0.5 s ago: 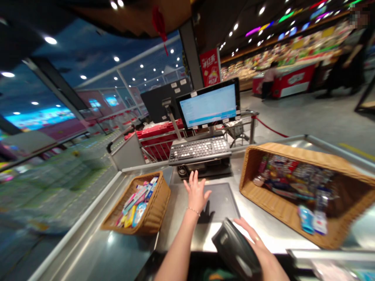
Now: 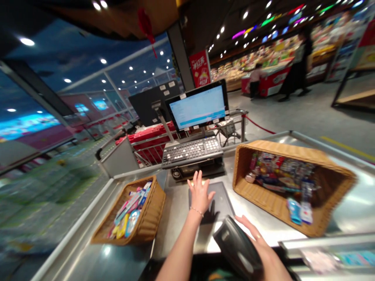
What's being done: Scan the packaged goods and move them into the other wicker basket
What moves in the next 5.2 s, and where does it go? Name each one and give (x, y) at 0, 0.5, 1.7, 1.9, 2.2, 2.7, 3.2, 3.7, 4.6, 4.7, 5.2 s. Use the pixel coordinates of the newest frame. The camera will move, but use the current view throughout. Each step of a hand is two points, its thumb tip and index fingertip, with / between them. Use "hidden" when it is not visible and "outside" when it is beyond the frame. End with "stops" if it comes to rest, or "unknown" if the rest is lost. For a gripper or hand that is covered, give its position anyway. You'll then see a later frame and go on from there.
black handheld barcode scanner: (236, 246) (244, 246) (270, 255) (276, 255) (280, 255) (289, 259) (295, 260) (298, 256) (296, 252) (294, 252) (283, 250)
small light-blue snack packet: (294, 211) (294, 211) (294, 211) (294, 211) (294, 211) (294, 211) (293, 208) (279, 195) (279, 199) (277, 199) (260, 194)
left hand: (212, 192)/(210, 181) (222, 194)/(221, 183) (254, 204)/(253, 191) (259, 205)/(258, 192) (266, 206)/(264, 193) (282, 218)/(280, 204) (295, 227)/(298, 212) (283, 213)/(278, 195) (270, 200)/(268, 196) (268, 200)/(266, 196) (252, 197)/(251, 194)
right hand: (234, 249)/(228, 232) (243, 248)/(236, 232) (272, 259)/(260, 233) (278, 261)/(267, 233) (283, 263)/(273, 234) (290, 262)/(278, 235) (299, 266)/(286, 233) (302, 263)/(288, 232) (302, 263)/(290, 232) (300, 262)/(288, 232) (290, 262)/(277, 233)

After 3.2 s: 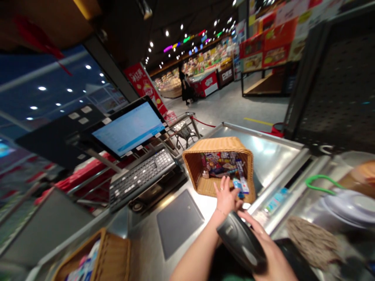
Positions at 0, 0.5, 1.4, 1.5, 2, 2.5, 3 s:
black handheld barcode scanner: (241, 242) (241, 237) (240, 233) (240, 234) (234, 237) (230, 238) (227, 244)
small light-blue snack packet: (238, 187) (228, 181) (230, 183) (228, 184) (216, 187) (206, 190) (197, 192)
left hand: (242, 203)/(240, 190) (234, 195)/(227, 182) (224, 189)/(222, 185) (222, 190)/(220, 187) (210, 194)/(209, 191) (201, 198)/(201, 196) (192, 202)/(191, 200)
right hand: (244, 246)/(232, 219) (244, 242)/(232, 219) (245, 241)/(235, 216) (244, 241)/(233, 217) (240, 245)/(228, 223) (233, 244)/(224, 225) (229, 251)/(220, 233)

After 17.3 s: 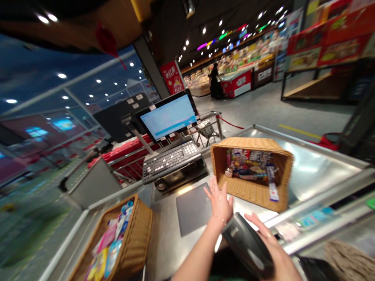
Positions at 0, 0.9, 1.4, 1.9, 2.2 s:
black handheld barcode scanner: (247, 244) (256, 242) (260, 242) (266, 241) (261, 240)
clear packet of pink-white sweets: (288, 231) (288, 231) (275, 220) (264, 210) (257, 204)

